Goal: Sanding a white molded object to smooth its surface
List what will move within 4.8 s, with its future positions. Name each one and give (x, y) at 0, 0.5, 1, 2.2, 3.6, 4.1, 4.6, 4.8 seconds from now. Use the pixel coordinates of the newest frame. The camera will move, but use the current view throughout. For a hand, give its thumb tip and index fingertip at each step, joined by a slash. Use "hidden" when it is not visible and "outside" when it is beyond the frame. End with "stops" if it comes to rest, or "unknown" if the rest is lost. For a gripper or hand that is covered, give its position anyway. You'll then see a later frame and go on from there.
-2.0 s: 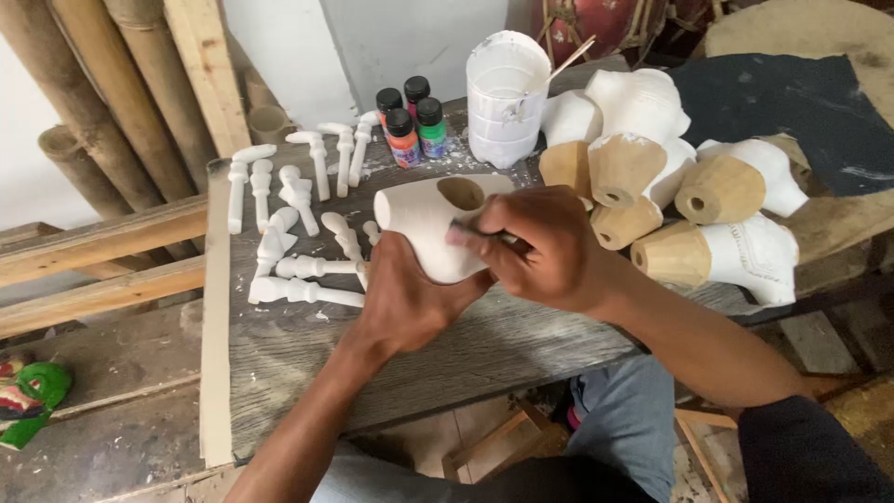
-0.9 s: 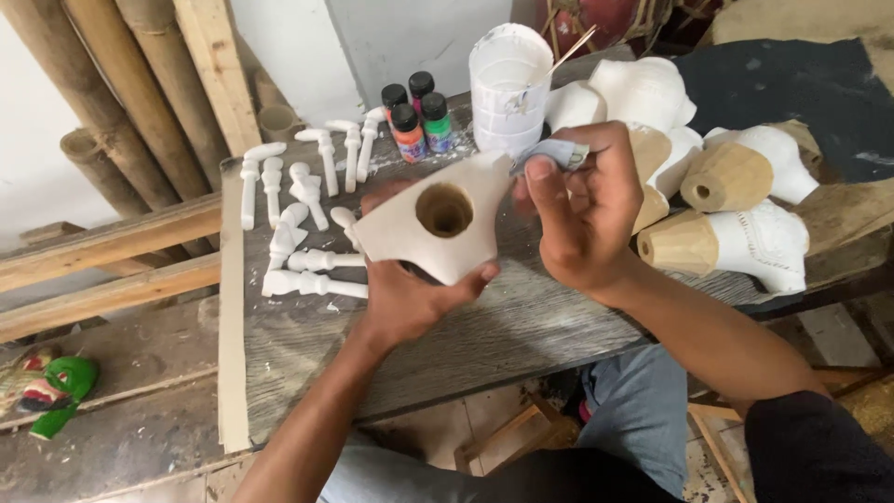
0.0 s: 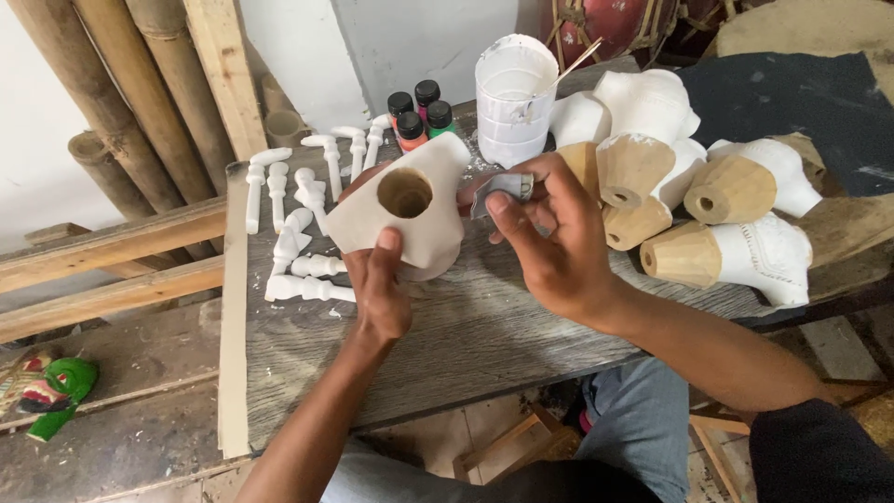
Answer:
white-coated wooden puppet torso: (408, 212) (414, 201) (403, 198) (422, 221) (435, 226) (443, 229) (432, 229) (432, 228)
small folded gray sandpaper: (503, 189) (503, 185) (486, 199) (503, 188) (477, 238) (486, 270) (480, 252) (489, 223)
left hand: (398, 222)/(388, 173) (422, 233)/(409, 185) (417, 230)/(369, 168) (478, 242)/(351, 154) (469, 243)/(422, 175) (470, 243)/(429, 183) (471, 247)/(407, 179) (472, 243)/(405, 179)
right hand: (488, 198)/(496, 186) (488, 189)/(491, 178) (480, 213)/(468, 183) (496, 203)/(509, 170) (468, 248)/(492, 248) (457, 277)/(481, 278) (461, 262)/(486, 262) (474, 235)/(506, 239)

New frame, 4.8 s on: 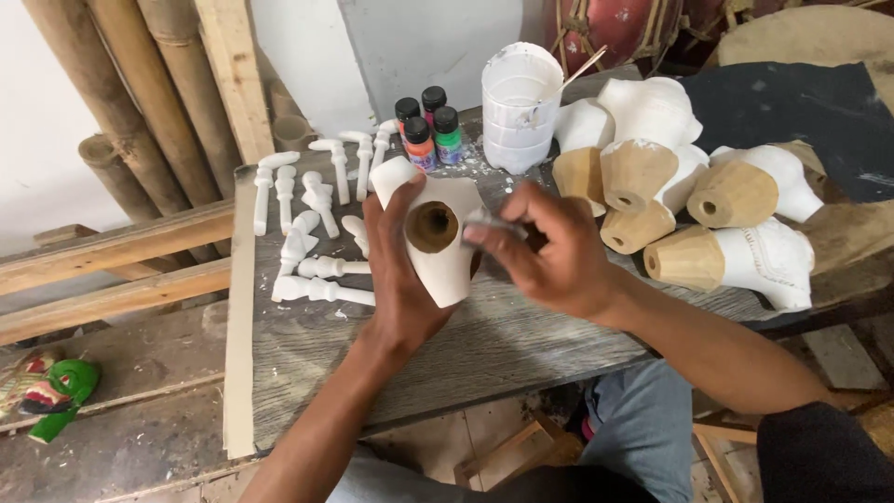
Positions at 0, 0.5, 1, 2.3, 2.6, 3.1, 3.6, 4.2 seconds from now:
white-coated wooden puppet torso: (434, 228) (436, 229) (435, 229) (434, 234) (435, 233) (444, 224) (447, 218) (450, 217)
small folded gray sandpaper: (489, 224) (476, 269) (483, 232) (470, 270) (466, 277) (479, 240) (471, 284) (476, 289)
left hand: (473, 243)/(408, 180) (472, 246)/(413, 184) (471, 242)/(412, 182) (476, 247)/(409, 186) (477, 257)/(413, 188) (471, 236)/(440, 185) (454, 230)/(448, 183) (451, 234)/(446, 184)
right hand: (475, 235)/(506, 239) (452, 284)/(483, 279) (467, 245)/(499, 247) (454, 279)/(488, 279) (452, 285)/(483, 282) (471, 248)/(501, 247) (446, 282)/(472, 285) (449, 295)/(472, 291)

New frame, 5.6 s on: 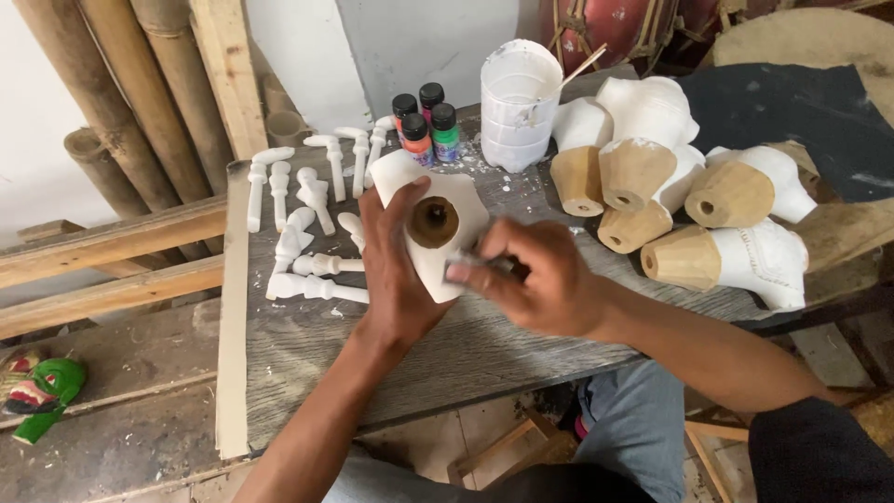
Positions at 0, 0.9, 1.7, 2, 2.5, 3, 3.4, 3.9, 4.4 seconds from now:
small folded gray sandpaper: (472, 261) (495, 215) (482, 238) (494, 217) (476, 242) (469, 257) (473, 249) (493, 213) (485, 232)
right hand: (459, 271)/(480, 273) (481, 220)/(512, 226) (467, 248)/(491, 252) (481, 233)/(508, 237) (456, 250)/(488, 257) (451, 266)/(475, 272) (446, 255)/(484, 262) (477, 216)/(508, 228) (454, 241)/(486, 246)

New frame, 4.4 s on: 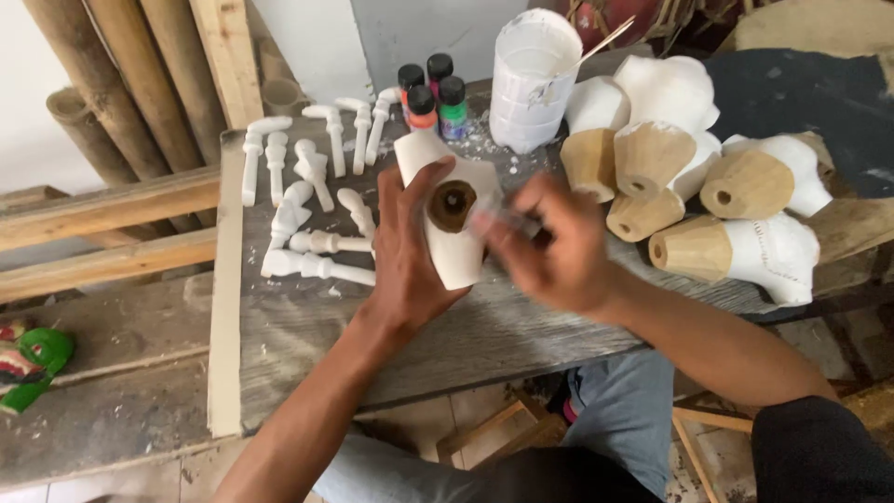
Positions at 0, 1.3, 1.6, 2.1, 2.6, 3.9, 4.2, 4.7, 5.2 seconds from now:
white-coated wooden puppet torso: (451, 210) (445, 208) (447, 208) (452, 205) (445, 207) (457, 214) (443, 210) (423, 174) (430, 208)
small folded gray sandpaper: (500, 214) (481, 247) (482, 252) (483, 260) (495, 222) (522, 172) (485, 238) (520, 169) (470, 213)
left hand: (480, 231)/(440, 162) (481, 233)/(429, 159) (482, 232)/(427, 161) (487, 233)/(431, 159) (482, 222)/(423, 157) (490, 227)/(440, 165) (472, 224)/(417, 160) (453, 190)/(363, 112) (379, 137)/(412, 150)
right hand: (467, 222)/(500, 229) (456, 252)/(489, 264) (458, 248)/(497, 259) (462, 257)/(495, 266) (470, 229)/(504, 241) (503, 176)/(536, 196) (486, 245)/(495, 248) (515, 174)/(534, 177) (463, 218)/(475, 226)

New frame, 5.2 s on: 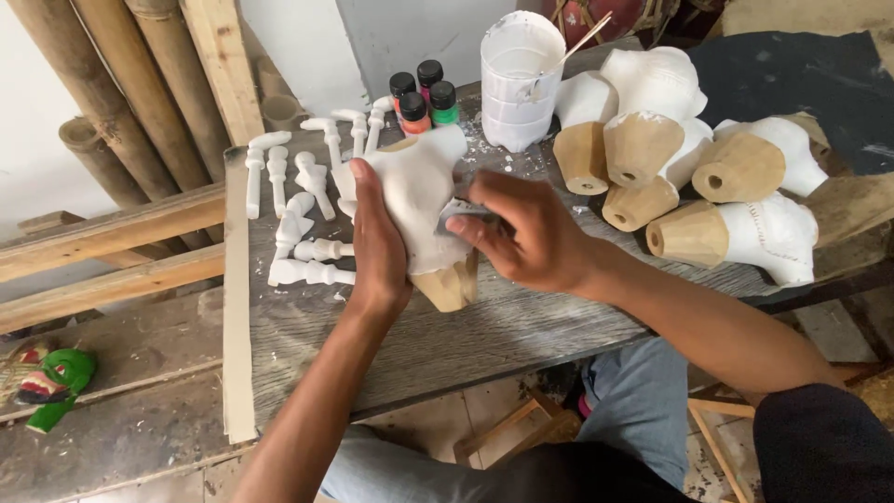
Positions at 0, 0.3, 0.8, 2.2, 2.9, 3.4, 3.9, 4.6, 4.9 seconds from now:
white-coated wooden puppet torso: (423, 210) (442, 216) (448, 207) (444, 196) (438, 187) (447, 191) stops
small folded gray sandpaper: (462, 212) (481, 182) (491, 174) (475, 186) (463, 192) (485, 178) (487, 186) (485, 179) (483, 186)
left hand: (367, 144)/(404, 155) (424, 156)/(424, 150) (424, 159)/(458, 154) (443, 182)/(427, 129) (439, 184)/(421, 130) (452, 202)/(459, 154) (461, 230)/(455, 162) (434, 194)/(436, 136) (427, 198)/(427, 143)
right hand: (456, 217)/(469, 224) (467, 188)/(503, 212) (477, 182)/(499, 199) (457, 200)/(486, 217) (448, 202)/(485, 220) (463, 186)/(497, 204) (466, 188)/(509, 212) (468, 186)/(498, 211) (464, 192)/(508, 217)

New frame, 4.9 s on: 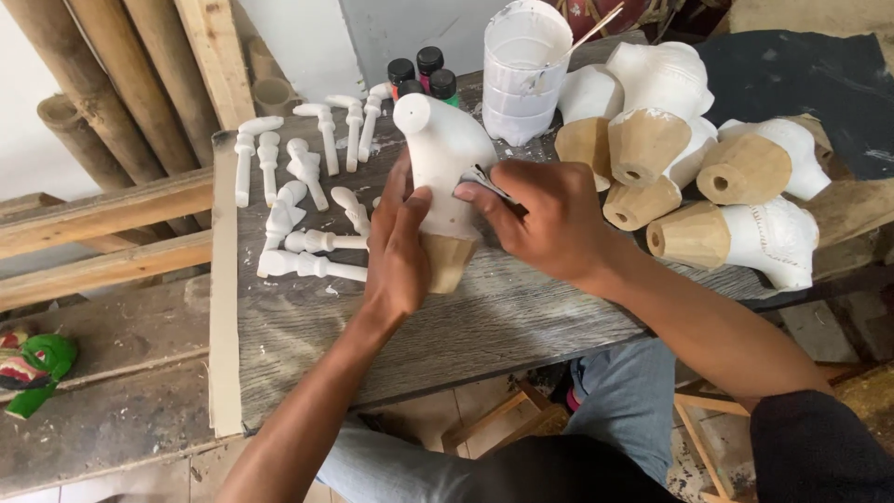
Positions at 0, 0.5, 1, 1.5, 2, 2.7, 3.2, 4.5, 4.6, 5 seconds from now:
small folded gray sandpaper: (483, 180) (455, 210) (467, 190) (486, 170) (472, 197) (469, 198) (489, 168) (494, 180) (492, 181) (486, 170)
left hand: (424, 192)/(425, 132) (421, 197)/(412, 134) (415, 193)/(403, 129) (415, 189)/(403, 123) (429, 187)/(412, 130) (415, 186)/(414, 124) (416, 185)/(424, 129) (458, 214)/(424, 123) (469, 222)/(422, 120) (469, 225)/(412, 126)
right hand: (463, 186)/(509, 213) (444, 215)/(489, 230) (447, 194)/(490, 221) (472, 174)/(517, 204) (454, 199)/(500, 223) (452, 204)/(496, 222) (477, 173)/(526, 202) (473, 183)/(517, 219) (475, 183)/(518, 219) (474, 179)/(516, 207)

